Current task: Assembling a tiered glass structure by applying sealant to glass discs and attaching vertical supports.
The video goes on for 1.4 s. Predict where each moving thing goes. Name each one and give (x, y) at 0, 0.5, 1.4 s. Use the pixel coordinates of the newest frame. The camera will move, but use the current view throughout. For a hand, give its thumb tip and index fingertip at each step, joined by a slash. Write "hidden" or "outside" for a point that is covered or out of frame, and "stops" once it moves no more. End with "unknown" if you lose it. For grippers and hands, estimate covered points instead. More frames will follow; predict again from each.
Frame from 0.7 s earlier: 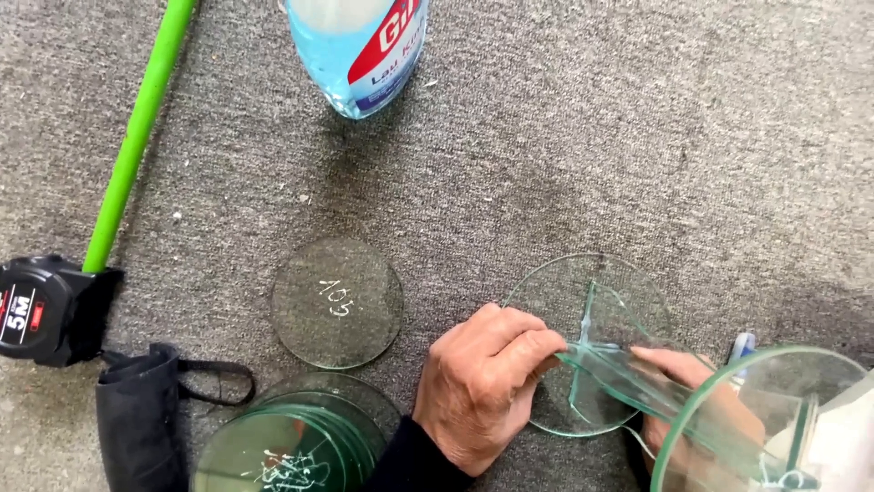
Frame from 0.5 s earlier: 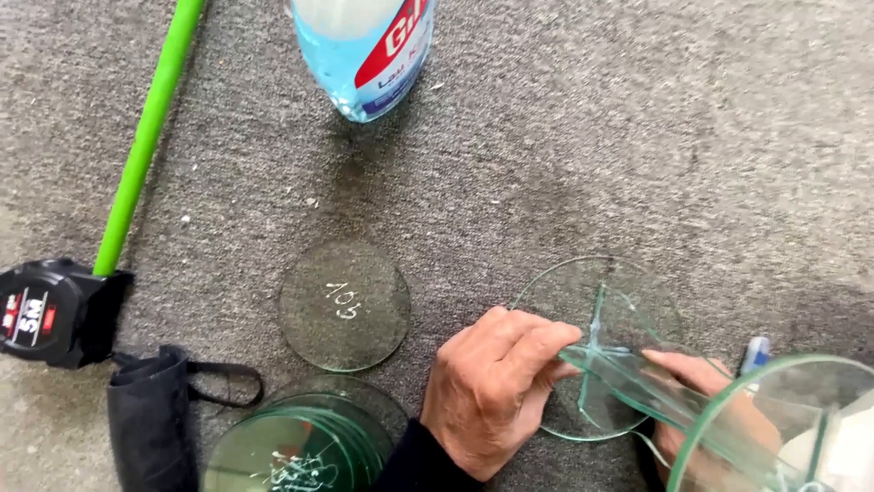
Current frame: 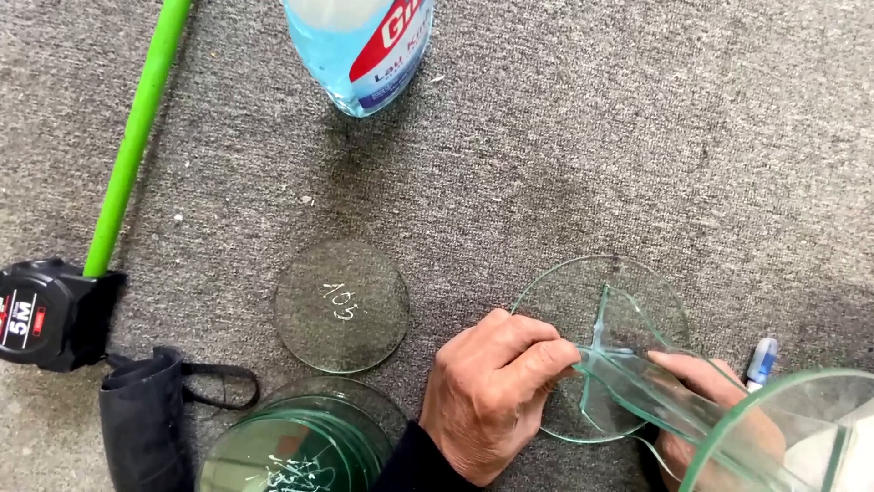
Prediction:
tiered glass stand with round discs and upright supports: (702, 415) (687, 424) (678, 390)
left hand: (563, 345)/(570, 353) (586, 385)/(572, 342) (575, 354)/(582, 351)
right hand: (679, 386)/(658, 360) (654, 431)/(660, 358) (630, 342)/(727, 447)

